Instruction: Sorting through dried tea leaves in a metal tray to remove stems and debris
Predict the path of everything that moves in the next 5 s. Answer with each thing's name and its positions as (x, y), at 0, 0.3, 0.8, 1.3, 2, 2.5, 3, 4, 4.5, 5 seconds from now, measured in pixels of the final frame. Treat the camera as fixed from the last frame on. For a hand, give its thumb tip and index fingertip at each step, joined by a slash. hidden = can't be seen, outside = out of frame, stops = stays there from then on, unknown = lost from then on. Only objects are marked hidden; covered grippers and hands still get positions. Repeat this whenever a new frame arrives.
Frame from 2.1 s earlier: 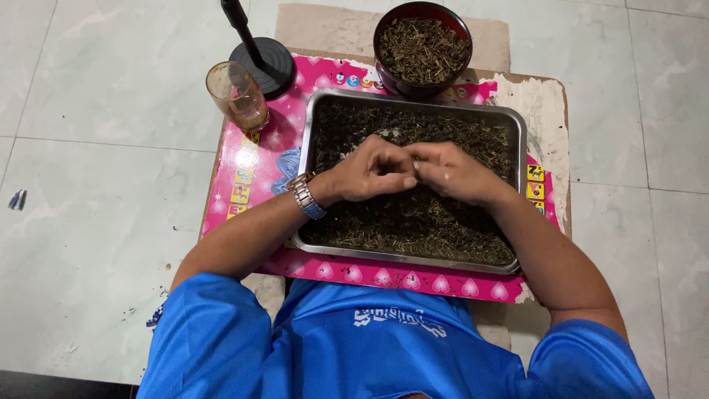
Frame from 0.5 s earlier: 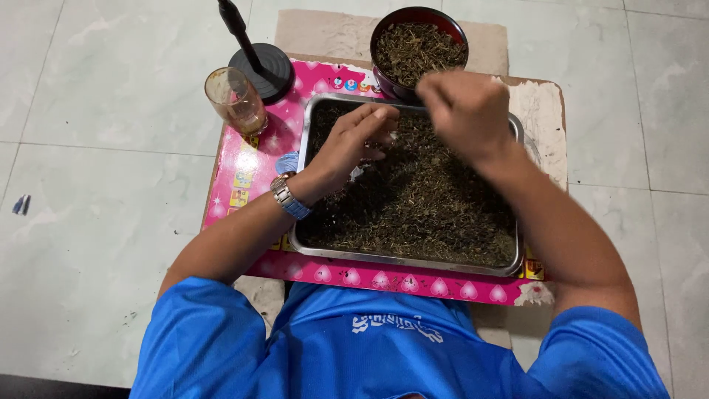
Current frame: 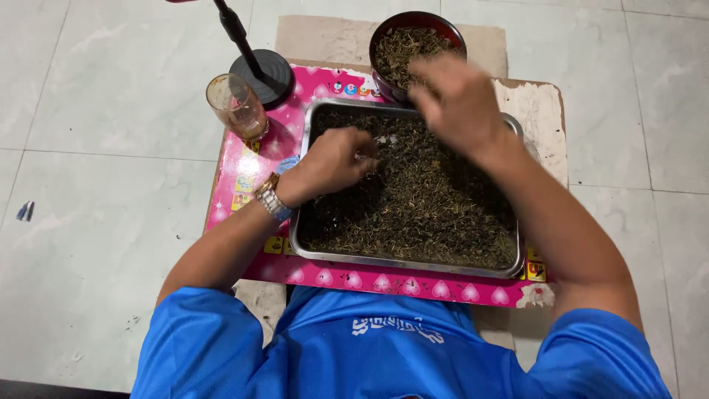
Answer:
left hand: (373, 163)/(374, 153) (387, 190)/(384, 172) (394, 155)/(399, 145) (386, 142)/(390, 137) (384, 165)/(380, 157) (392, 175)/(390, 163) (390, 161)/(389, 157) (393, 167)/(394, 161) (393, 165)/(395, 158) (390, 163)/(389, 158)
right hand: (411, 93)/(409, 71) (400, 191)/(408, 161) (417, 148)/(411, 140) (426, 136)/(420, 132) (419, 144)/(413, 143) (422, 147)/(411, 139) (425, 138)/(415, 132) (406, 162)/(399, 156) (410, 158)/(405, 155) (435, 46)/(432, 43)

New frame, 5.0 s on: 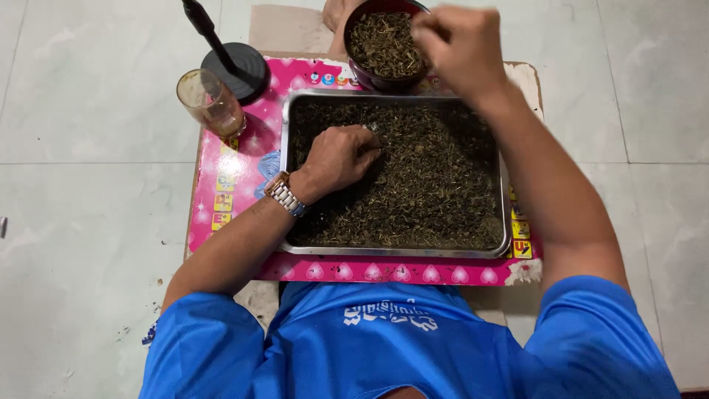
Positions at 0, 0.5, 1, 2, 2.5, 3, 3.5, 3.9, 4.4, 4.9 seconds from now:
left hand: (374, 153)/(373, 149) (373, 156)/(360, 149) (376, 173)/(371, 163) (369, 130)/(370, 131) (381, 147)/(370, 151) (378, 182)/(376, 175) (368, 159)/(372, 146) (360, 155)/(362, 145) (377, 171)/(378, 163) (381, 155)/(378, 150)
right hand: (410, 33)/(407, 29) (411, 155)/(415, 139) (390, 164)/(391, 151) (406, 127)/(397, 126) (400, 131)/(403, 134) (404, 132)/(401, 128) (395, 159)/(393, 150) (401, 149)/(395, 135) (390, 168)/(390, 158) (397, 148)/(393, 147)

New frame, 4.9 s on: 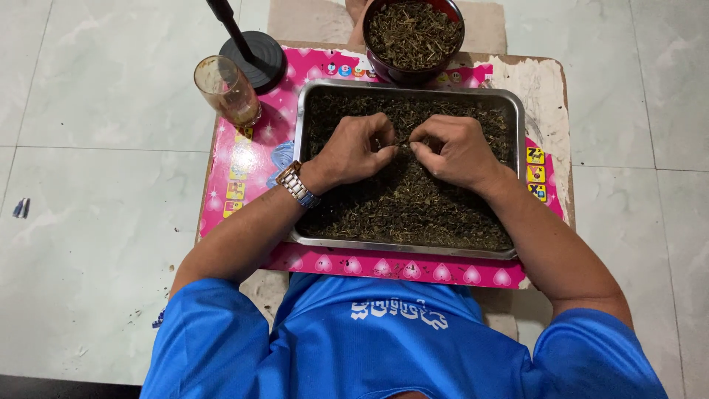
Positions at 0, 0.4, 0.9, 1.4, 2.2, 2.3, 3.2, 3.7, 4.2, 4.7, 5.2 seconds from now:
left hand: (396, 148)/(393, 143) (400, 149)/(404, 145) (390, 147)/(398, 141) (380, 139)/(383, 135) (371, 139)/(364, 138) (372, 138)/(365, 137) (395, 132)/(397, 129) (392, 120)/(390, 123) (406, 45)/(397, 63) (355, 150)/(345, 142) (354, 231)/(372, 167)
right hand: (413, 141)/(408, 140) (406, 143)/(403, 141) (411, 141)/(409, 142) (419, 48)/(435, 49) (405, 119)/(404, 121) (406, 126)/(407, 127) (399, 140)/(399, 139) (413, 132)/(407, 122) (419, 138)/(416, 125) (414, 153)/(412, 131) (434, 236)/(422, 160)

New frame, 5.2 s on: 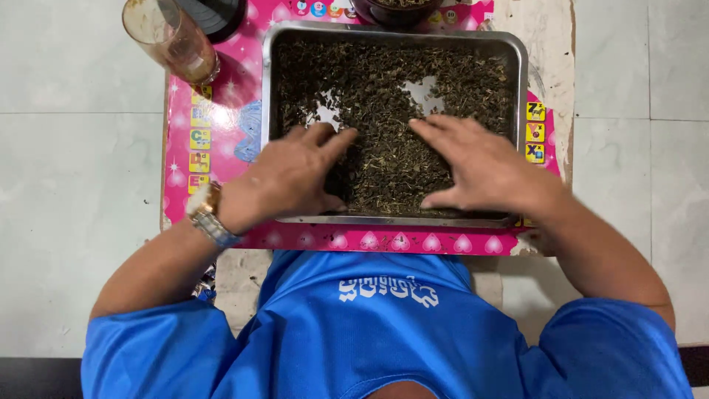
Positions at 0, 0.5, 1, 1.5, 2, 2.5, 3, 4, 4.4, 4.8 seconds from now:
left hand: (337, 207)/(355, 133) (353, 183)/(346, 165) (375, 245)/(361, 219) (385, 194)/(381, 132) (326, 192)/(334, 174) (361, 90)/(364, 83) (362, 94)/(370, 89) (353, 67)/(356, 62) (359, 84)/(356, 74) (349, 62)/(351, 65)
right hand: (425, 211)/(412, 124) (418, 176)/(420, 149) (429, 238)/(426, 215) (422, 166)/(409, 116) (454, 194)/(451, 164) (391, 101)/(387, 79) (378, 101)/(381, 89) (403, 81)/(406, 75) (399, 87)/(403, 83) (413, 69)/(419, 69)

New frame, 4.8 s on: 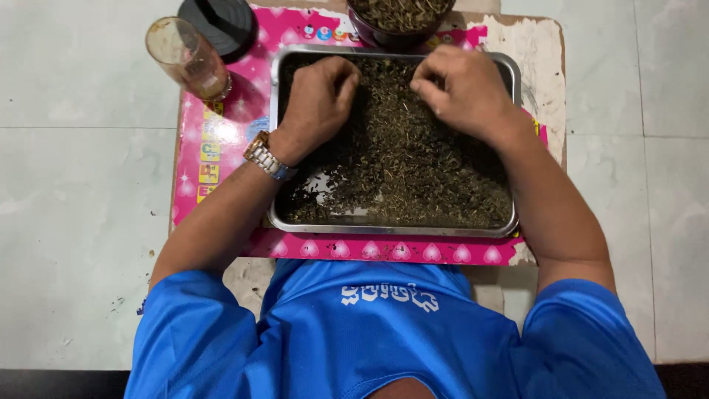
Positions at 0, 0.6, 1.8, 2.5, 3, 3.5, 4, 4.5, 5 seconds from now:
left hand: (354, 78)/(356, 81) (350, 67)/(357, 72) (370, 94)/(374, 81) (364, 98)/(360, 96) (357, 61)/(362, 71) unknown
right hand: (414, 85)/(419, 85) (428, 59)/(429, 63) (404, 125)/(410, 120) (416, 98)/(411, 93) (409, 106)/(405, 96) (411, 109)/(408, 100) (407, 112)/(405, 104) (382, 114)/(385, 104) (390, 127)/(391, 116)

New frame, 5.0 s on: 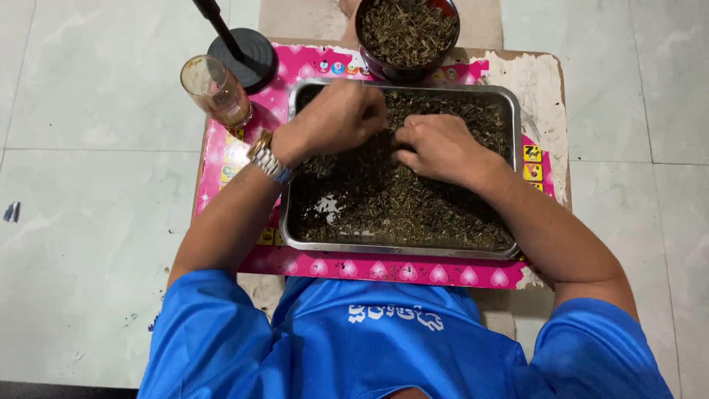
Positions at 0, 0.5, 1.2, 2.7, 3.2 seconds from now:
left hand: (383, 121)/(382, 120) (390, 77)/(394, 74) (360, 137)/(362, 128) (366, 127)/(372, 129) (397, 135)/(401, 128)
right hand: (398, 154)/(398, 143) (402, 143)/(403, 139) (402, 69)/(404, 42) (409, 133)/(409, 133) (401, 137)/(393, 128)

